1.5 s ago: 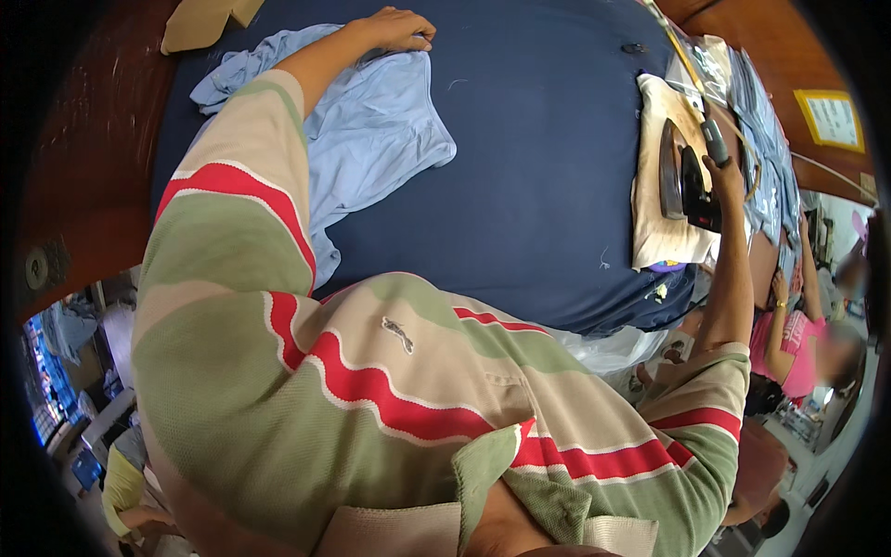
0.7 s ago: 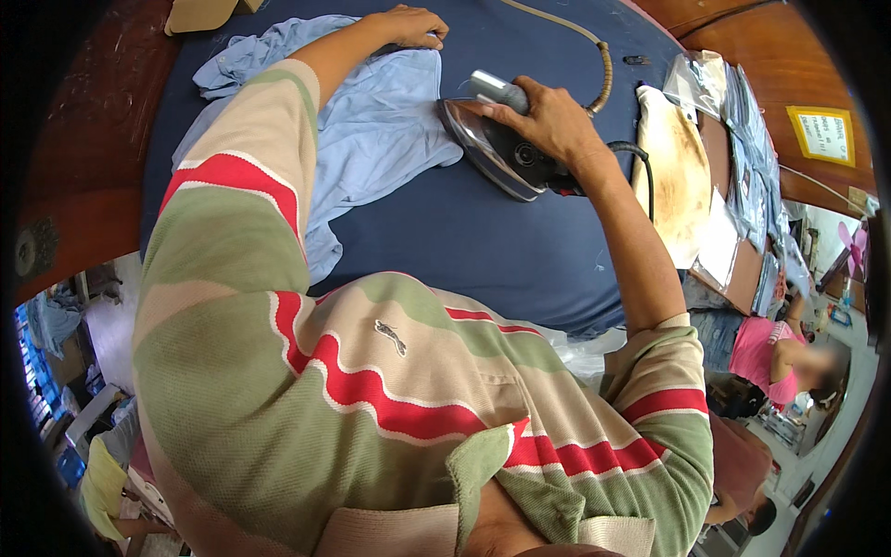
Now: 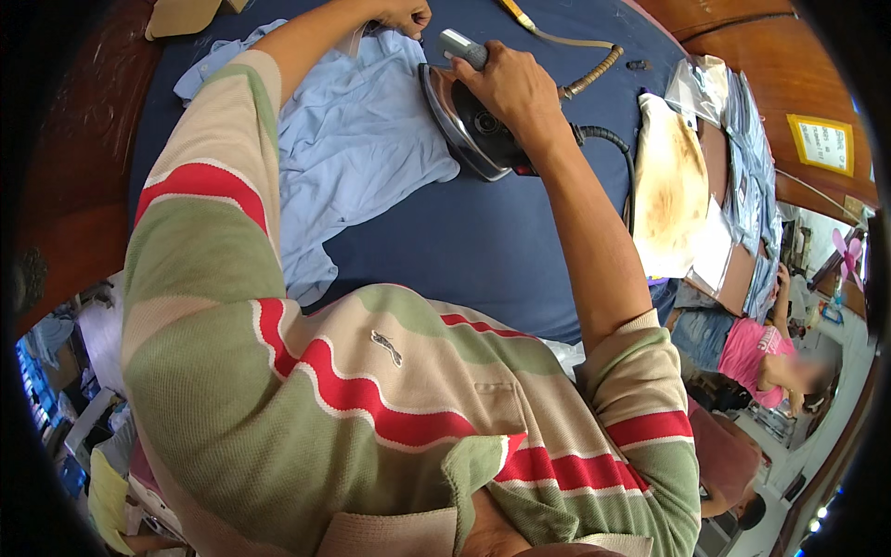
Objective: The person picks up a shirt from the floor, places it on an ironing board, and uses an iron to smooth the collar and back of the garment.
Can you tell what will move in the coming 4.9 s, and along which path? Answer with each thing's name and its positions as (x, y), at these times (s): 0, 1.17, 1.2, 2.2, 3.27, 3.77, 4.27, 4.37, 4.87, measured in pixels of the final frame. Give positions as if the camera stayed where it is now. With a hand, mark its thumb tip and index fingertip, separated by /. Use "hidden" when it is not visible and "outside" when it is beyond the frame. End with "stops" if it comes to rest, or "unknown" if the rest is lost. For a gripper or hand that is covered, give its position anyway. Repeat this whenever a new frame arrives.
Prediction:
light blue shirt: (351, 136) (355, 138) (345, 142) (273, 168) (294, 165) (330, 80) (184, 111) (357, 59) (372, 98)
steam iron: (473, 118) (538, 200) (552, 208) (676, 238) stops
garment hang tag: hidden hidden hidden (222, 163) (222, 163) (254, 151) (287, 140) (294, 138) (243, 256)
left hand: (414, 38)/(413, 33) (400, 36)/(403, 33) (394, 36)/(398, 32) (270, 190)/(247, 179) (245, 176)/(245, 158) unknown
right hand: (458, 63)/(490, 66) (532, 138)/(558, 125) (558, 140)/(584, 127) (347, 135)/(342, 125) outside unknown

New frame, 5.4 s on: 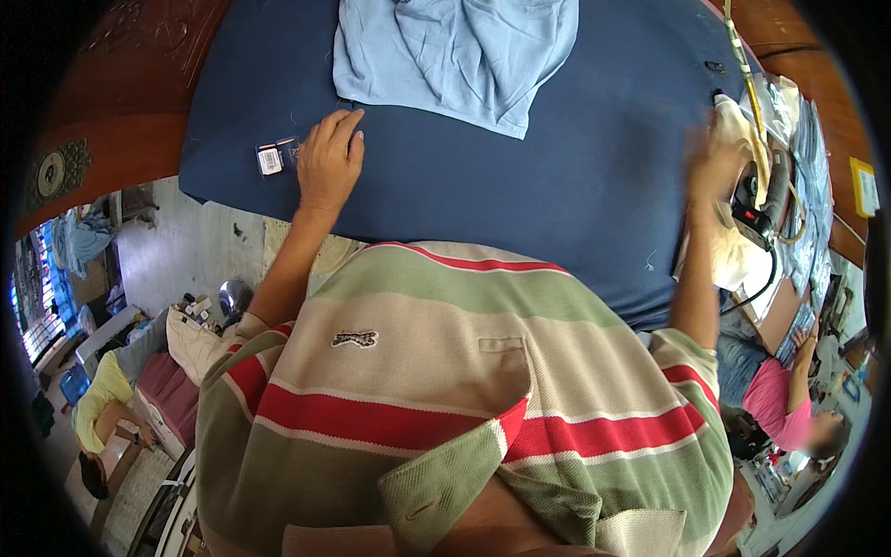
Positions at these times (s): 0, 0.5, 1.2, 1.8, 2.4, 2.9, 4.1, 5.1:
light blue shirt: (452, 56) (464, 46) (458, 47) (445, 33) (448, 40) (450, 30) outside (409, 160)
steam iron: (756, 202) (749, 201) (462, 165) (362, 134) (372, 138) (371, 132) (740, 218) (747, 222)
left hand: (361, 133)/(362, 110) (360, 95)/(355, 87) (359, 80)/(348, 72) (356, 80)/(348, 78) (357, 79)/(351, 78) (357, 75)/(352, 74) (451, 62)/(445, 68) unknown
right hand: (685, 139)/(704, 131) (768, 184)/(774, 171) (500, 123)/(538, 116) (395, 96)/(441, 84) (398, 107)/(441, 84) (385, 95)/(433, 78) (763, 175)/(787, 171) (795, 60)/(773, 45)

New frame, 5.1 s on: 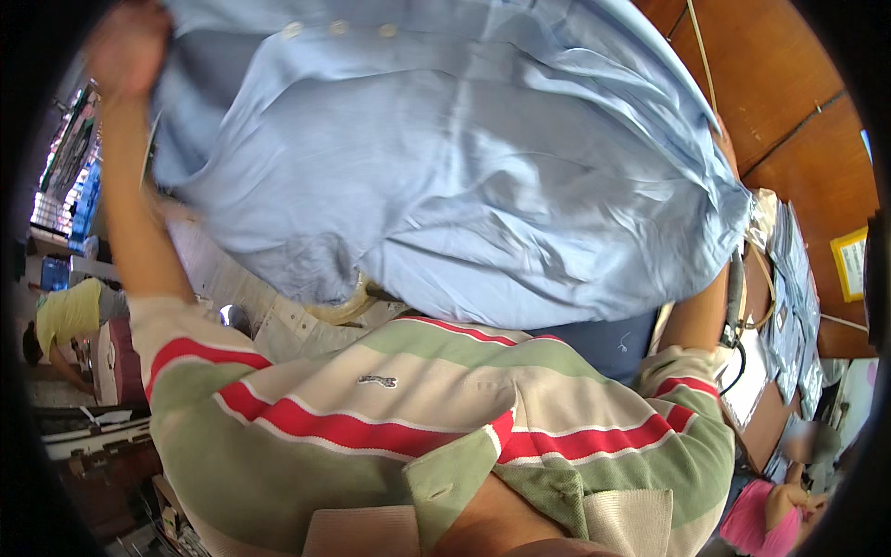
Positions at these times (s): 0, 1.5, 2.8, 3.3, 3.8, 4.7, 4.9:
light blue shirt: (445, 167) (458, 177) (437, 84) (482, 120) outside (496, 156) (502, 171)
garment hang tag: (356, 161) (356, 161) hidden (344, 161) (369, 153) (422, 139) (422, 139)
right hand: (707, 118)/(692, 116) (565, 281)/(569, 271) (777, 193)/(761, 177) (762, 80)/(750, 83) (775, 178)/(762, 166) (605, 261)/(610, 255) (611, 297)/(608, 293)

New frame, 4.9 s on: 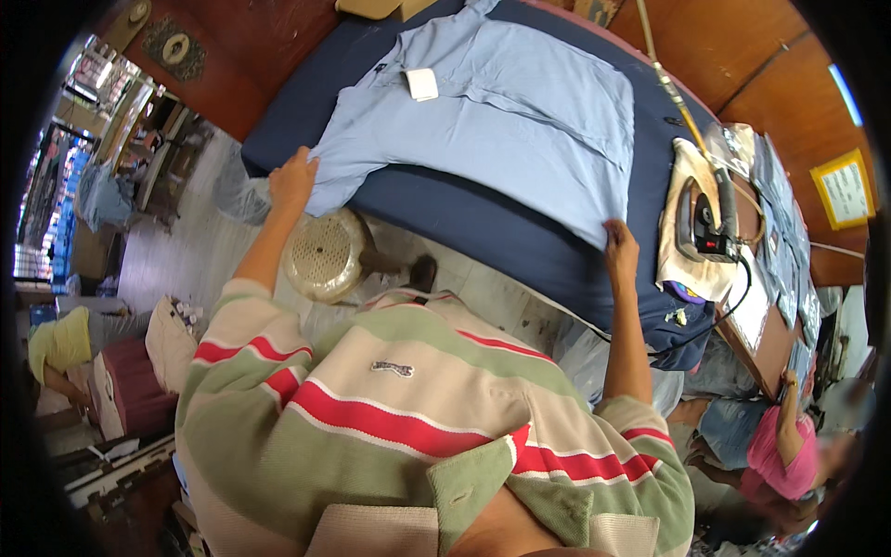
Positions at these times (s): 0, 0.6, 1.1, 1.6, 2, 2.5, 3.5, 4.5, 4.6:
light blue shirt: (487, 118) (487, 151) (487, 151) (470, 173) (481, 164) (494, 175) (501, 152) (521, 179) (518, 174)
steam iron: (706, 220) (706, 220) (706, 220) (706, 220) (706, 220) (706, 220) (702, 210) (633, 188) (637, 190)
garment hang tag: (420, 84) (391, 112) (389, 129) (316, 91) (308, 98) stops
left hand: (317, 163)/(306, 158) (392, 127)/(377, 117) (394, 147)/(384, 138) (311, 97)/(319, 82) (393, 69)/(395, 58) (473, 49)/(472, 47) (584, 155)/(590, 147) (633, 136)/(646, 136) (631, 136)/(644, 134)
right hand: (613, 226)/(609, 223) (421, 123)/(427, 112) (404, 144)/(412, 138) (575, 117)/(577, 113) (630, 122)/(641, 112) (637, 109)/(638, 111) (688, 171)/(702, 173) (642, 174)/(662, 166) (648, 174)/(669, 168)

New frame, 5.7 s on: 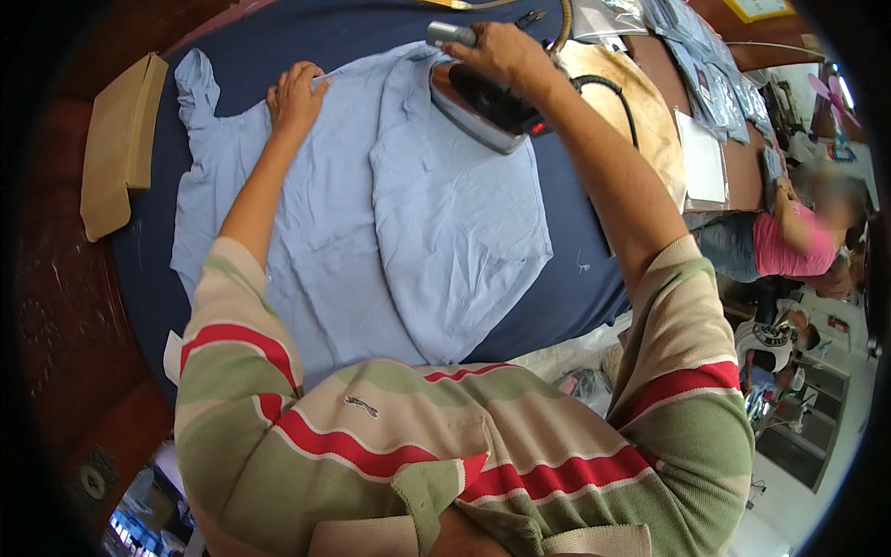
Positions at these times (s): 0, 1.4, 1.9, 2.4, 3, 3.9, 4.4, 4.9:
light blue shirt: (369, 209) (378, 214) (374, 219) (376, 217) (369, 223) (355, 247) (366, 254) (366, 245)
steam iron: (480, 97) (547, 151) (575, 235) (551, 192) (486, 156) (522, 160) (561, 226) (592, 258)
left hand: (334, 72)/(324, 66) (320, 59)/(311, 59) (315, 61)/(306, 62) (315, 62)/(305, 63) (314, 61)/(304, 61) (415, 209)/(415, 187) (463, 252)/(464, 237) (488, 262)/(492, 249)
right hand: (448, 41)/(476, 38) (540, 92)/(565, 91) (588, 186)/(609, 194) (548, 148)/(572, 148) (468, 116)/(492, 99) (503, 115)/(521, 93) (549, 178)/(568, 165) (594, 216)/(611, 210)

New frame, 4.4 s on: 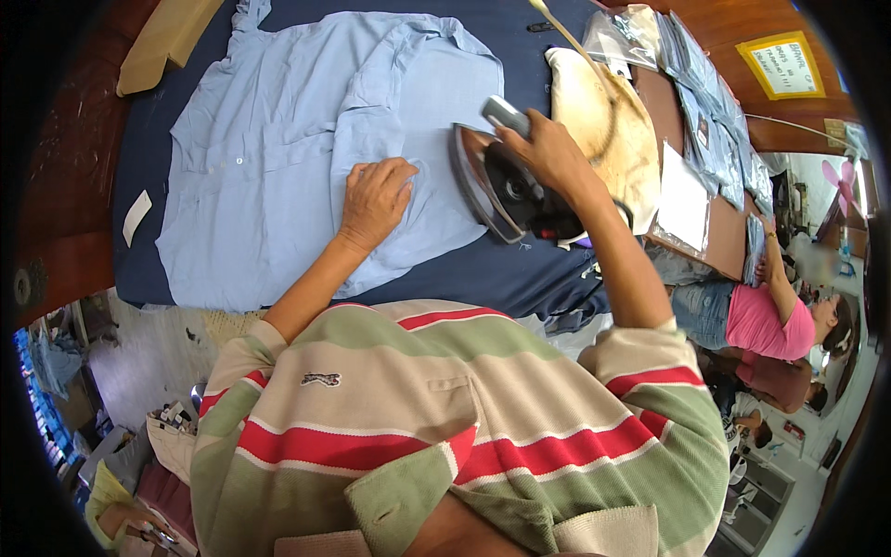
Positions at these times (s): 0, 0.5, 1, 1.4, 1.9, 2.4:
steam iron: (504, 184) (533, 231) (531, 211) (528, 202) (615, 188) (634, 138)
left hand: (408, 188)/(413, 173) (432, 212)/(438, 200) (431, 212)/(438, 199) (432, 214)/(438, 201) (433, 216)/(441, 206) (467, 275)/(468, 265)
right hand: (500, 133)/(527, 135) (541, 187)/(563, 192) (537, 167)/(560, 172) (531, 159)/(556, 162) (633, 135)/(644, 144) (504, 50)/(509, 25)

